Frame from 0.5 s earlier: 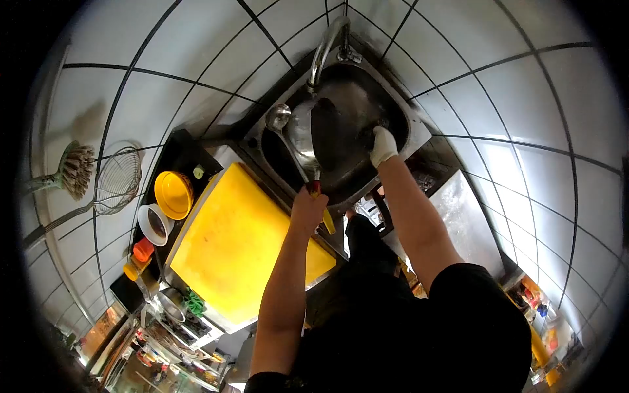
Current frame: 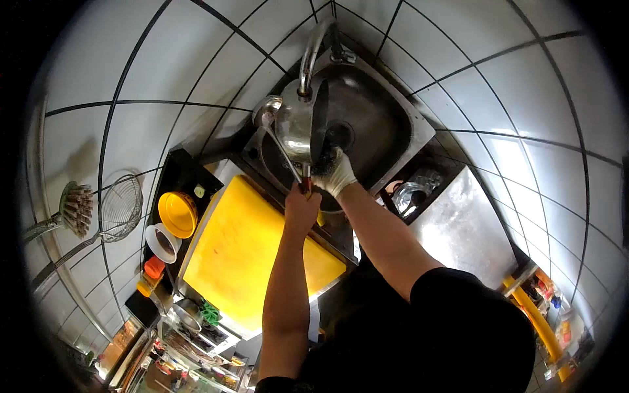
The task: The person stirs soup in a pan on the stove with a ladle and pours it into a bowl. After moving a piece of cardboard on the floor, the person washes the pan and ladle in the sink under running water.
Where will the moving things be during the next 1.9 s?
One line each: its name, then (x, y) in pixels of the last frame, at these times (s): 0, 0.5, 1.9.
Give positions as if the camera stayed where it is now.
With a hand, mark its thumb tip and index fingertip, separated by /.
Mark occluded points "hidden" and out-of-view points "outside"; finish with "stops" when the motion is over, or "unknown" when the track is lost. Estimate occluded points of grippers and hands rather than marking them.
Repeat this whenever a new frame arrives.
dark metal pan with red handle: (305, 123) (309, 141) (325, 130)
steel ladle with yellow handle: (282, 149) (288, 150) (295, 156)
dark scouring pad: (325, 162) (313, 103) hidden
left hand: (316, 196)/(298, 185) (305, 203)/(296, 198) (331, 190)/(326, 200)
right hand: (326, 145)/(312, 142) (312, 119)/(305, 106) (320, 147)/(317, 145)

